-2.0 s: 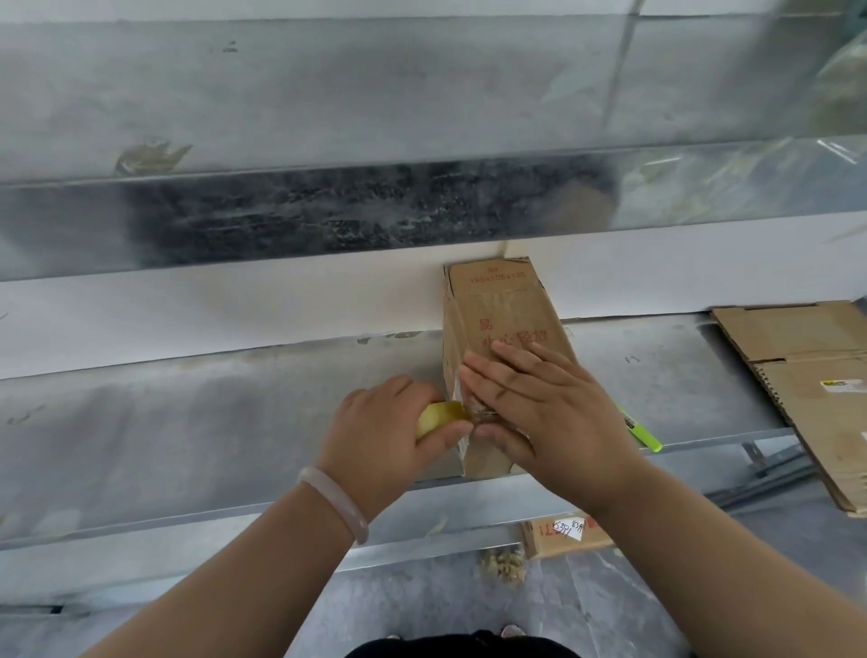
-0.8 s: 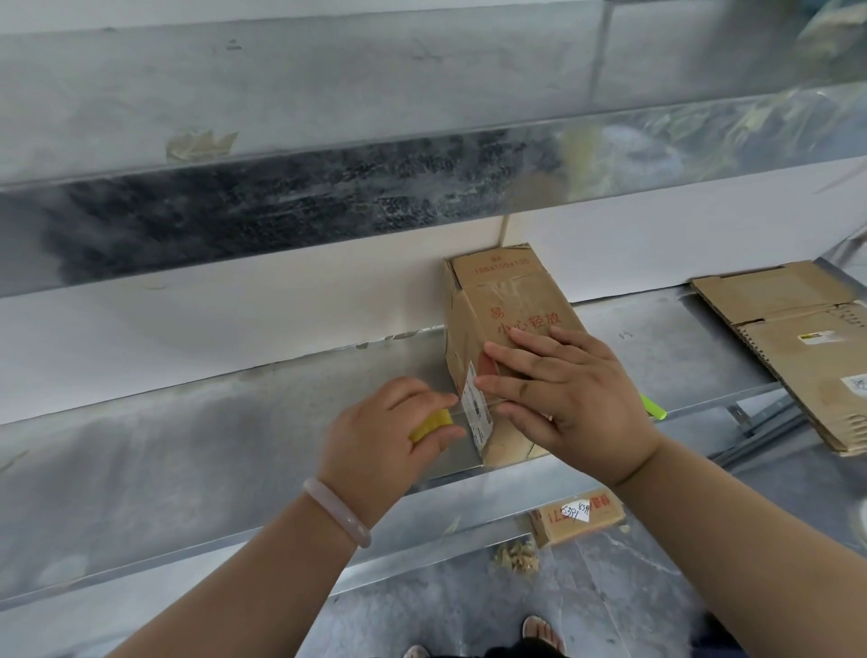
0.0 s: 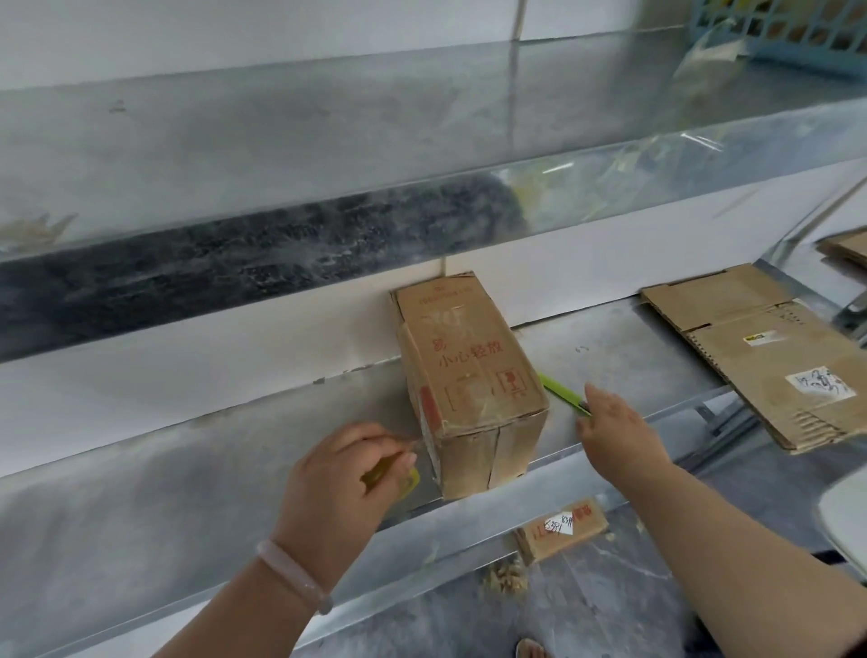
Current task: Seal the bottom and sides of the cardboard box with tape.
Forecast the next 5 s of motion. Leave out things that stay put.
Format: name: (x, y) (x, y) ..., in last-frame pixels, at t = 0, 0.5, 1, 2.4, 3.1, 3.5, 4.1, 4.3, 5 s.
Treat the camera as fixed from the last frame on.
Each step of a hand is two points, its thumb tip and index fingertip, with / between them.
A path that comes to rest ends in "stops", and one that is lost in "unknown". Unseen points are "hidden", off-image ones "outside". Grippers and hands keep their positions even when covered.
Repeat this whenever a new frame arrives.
small cardboard box with red print: (470, 380) (470, 380) (470, 380) (470, 380) (470, 380) (470, 380) (484, 375) (485, 374) (492, 378)
yellow tape roll: (390, 475) (392, 480) (386, 476) (407, 483) (346, 442) (298, 452) (309, 461) stops
green utility knife: (566, 396) (575, 391) (421, 463) (448, 461) (530, 450) (572, 379) (587, 397) stops
left hand: (409, 454)/(411, 450) (409, 459)/(407, 455) (402, 458)/(404, 455) (425, 454)/(427, 453) (372, 422)/(370, 429) (341, 484)/(341, 485) (490, 417)/(409, 388) (503, 400)/(415, 384) (496, 410)/(415, 390)
right hand: (580, 416)/(589, 385) (598, 417)/(588, 419) (470, 545)/(437, 464) (475, 557)/(445, 458) (548, 507)/(533, 439) (610, 421)/(583, 373) (553, 400)/(541, 358) (518, 397)/(510, 358) (540, 392)/(520, 358)

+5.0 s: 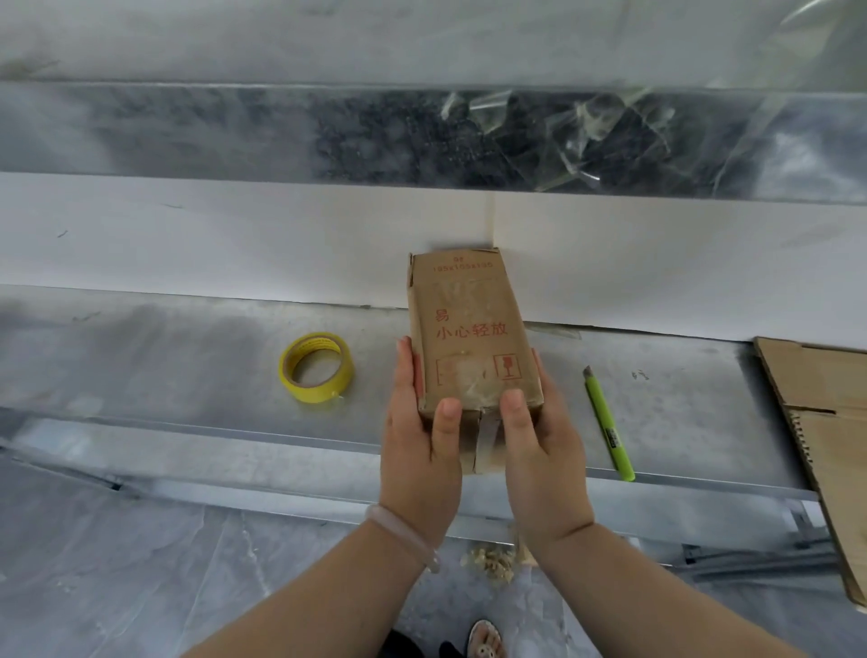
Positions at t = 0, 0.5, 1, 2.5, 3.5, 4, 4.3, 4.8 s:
left hand: (452, 382)/(401, 336) (457, 386)/(418, 336) (429, 377)/(435, 344) (385, 312)/(373, 267) (427, 314)/(428, 278) (443, 322)/(427, 277) (440, 328)/(438, 317) (398, 308)/(387, 259)
right hand: (513, 386)/(511, 345) (501, 377)/(500, 353) (523, 381)/(504, 351) (541, 301)/(568, 261) (479, 312)/(483, 260) (463, 333)/(490, 271) (479, 337)/(482, 320) (531, 302)/(536, 257)

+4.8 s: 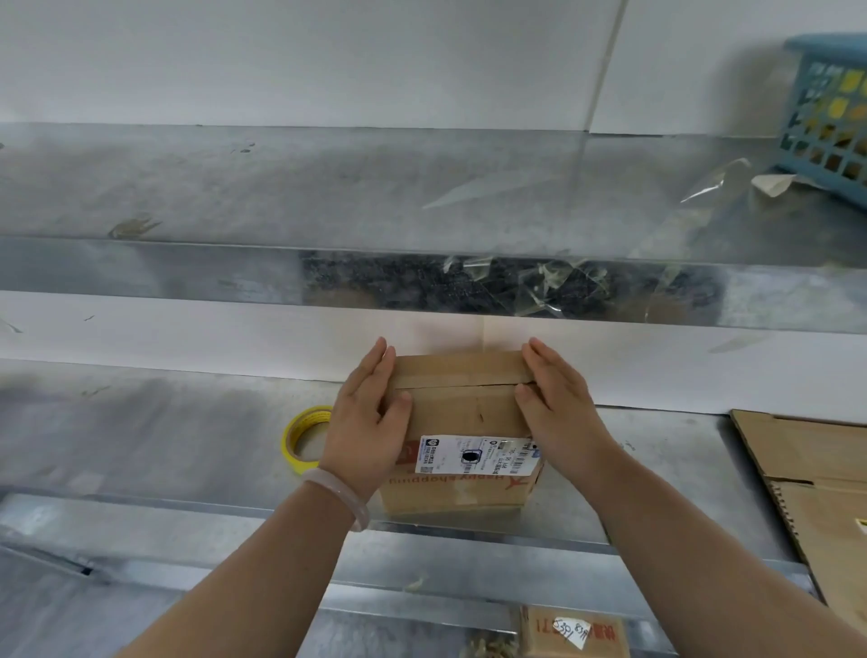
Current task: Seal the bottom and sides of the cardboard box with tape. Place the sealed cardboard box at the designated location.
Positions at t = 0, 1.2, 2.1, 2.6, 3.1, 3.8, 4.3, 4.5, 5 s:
small cardboard box with red print: (461, 429) (466, 478) (481, 467) (403, 441) outside outside outside outside outside
left hand: (400, 389)/(391, 344) (366, 415)/(384, 406) (395, 433)/(397, 447) (285, 425)/(298, 418) outside outside outside outside outside
right hand: (520, 383)/(522, 341) (555, 420)/(529, 432) (556, 426)/(560, 444) (504, 404)/(505, 423) (135, 417)/(145, 412) outside outside outside outside

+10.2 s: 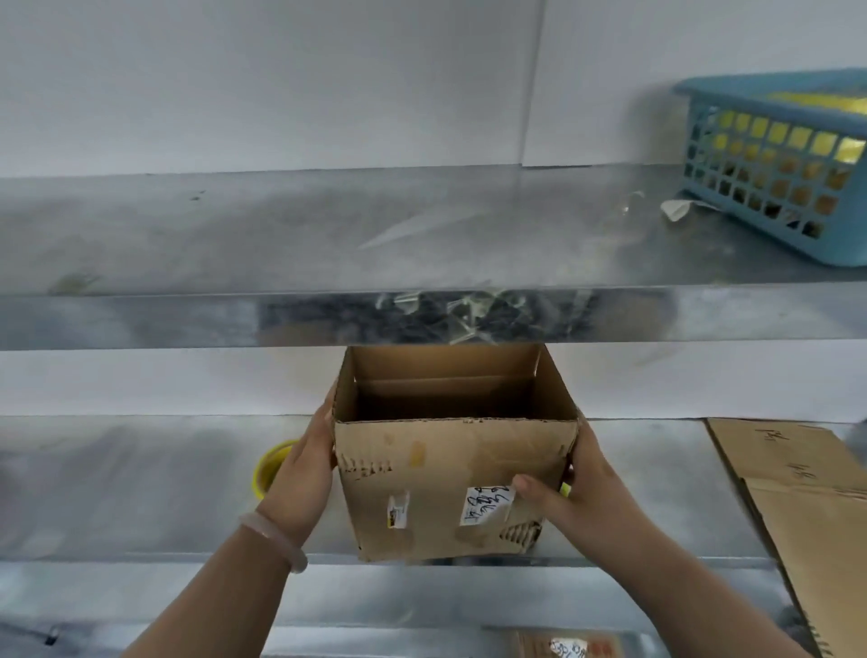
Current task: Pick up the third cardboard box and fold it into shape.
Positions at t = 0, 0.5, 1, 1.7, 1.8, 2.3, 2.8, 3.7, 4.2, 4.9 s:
yellow tape roll: (280, 471) (280, 471) (280, 471) (280, 471) (280, 471) (280, 471) (280, 471) (280, 471) (280, 471) (304, 415)
cardboard box with handwritten white label and yellow sticker: (454, 454) (435, 449) (438, 453) (430, 466) (429, 470) (434, 453) (445, 464) (440, 486) stops
left hand: (333, 403)/(364, 387) (347, 394)/(369, 371) (374, 413)/(379, 385) (383, 485)/(378, 399) (380, 469)/(377, 392) (390, 452)/(384, 381) (404, 482)/(396, 401) (400, 473)/(407, 424) (401, 472)/(407, 423) (297, 424)/(310, 417)
right hand: (518, 482)/(539, 406) (501, 476)/(533, 392) (514, 439)/(534, 391) (494, 490)/(512, 392) (491, 485)/(513, 388) (488, 472)/(514, 378) (494, 500)/(527, 403) (488, 493)/(493, 428) (462, 484)/(474, 428) (463, 486)/(475, 425)

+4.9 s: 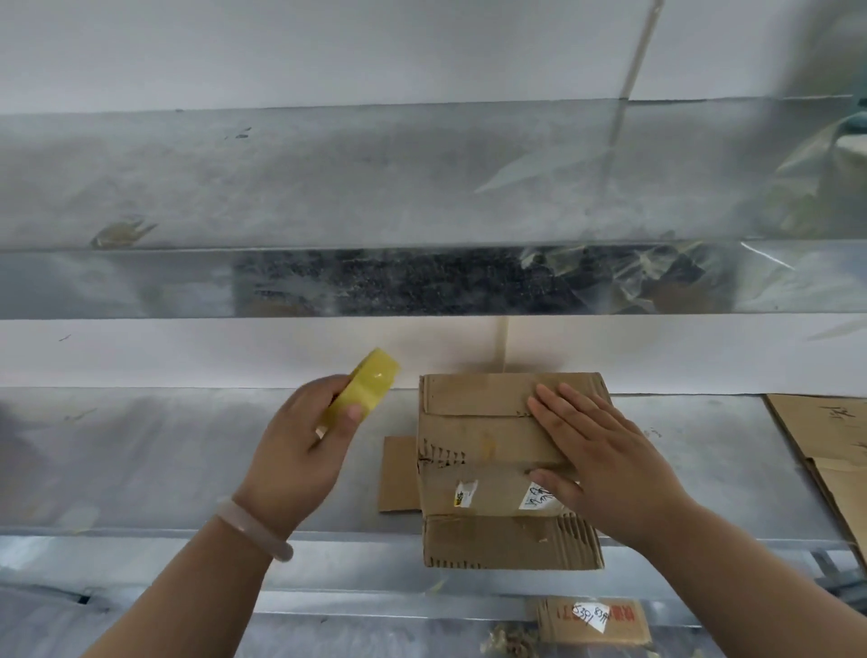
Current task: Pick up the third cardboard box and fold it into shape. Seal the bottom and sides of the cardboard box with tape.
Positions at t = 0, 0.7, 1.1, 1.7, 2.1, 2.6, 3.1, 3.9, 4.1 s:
yellow tape roll: (359, 391) (536, 391) (563, 395) (581, 394) (598, 394) (594, 389) (561, 386) (565, 390) (570, 390)
cardboard box with handwritten white label and yellow sticker: (508, 465) (517, 477) (541, 479) (553, 480) (559, 478) (559, 478) (528, 470) (543, 471) (552, 470)
left hand: (359, 402)/(368, 394) (540, 359)/(549, 365) (587, 368)/(566, 389) (629, 375)/(572, 382) (591, 370)/(576, 396) (595, 361)/(562, 385) (593, 373)/(552, 369) (584, 373)/(555, 379) (592, 375)/(556, 377)
right hand: (529, 467)/(535, 402) (539, 454)/(539, 401) (595, 380)/(595, 390) (663, 360)/(655, 379) (668, 375)/(654, 389) (695, 379)/(681, 391) (687, 401)/(673, 411) (585, 438)/(576, 441) (579, 434)/(568, 440)

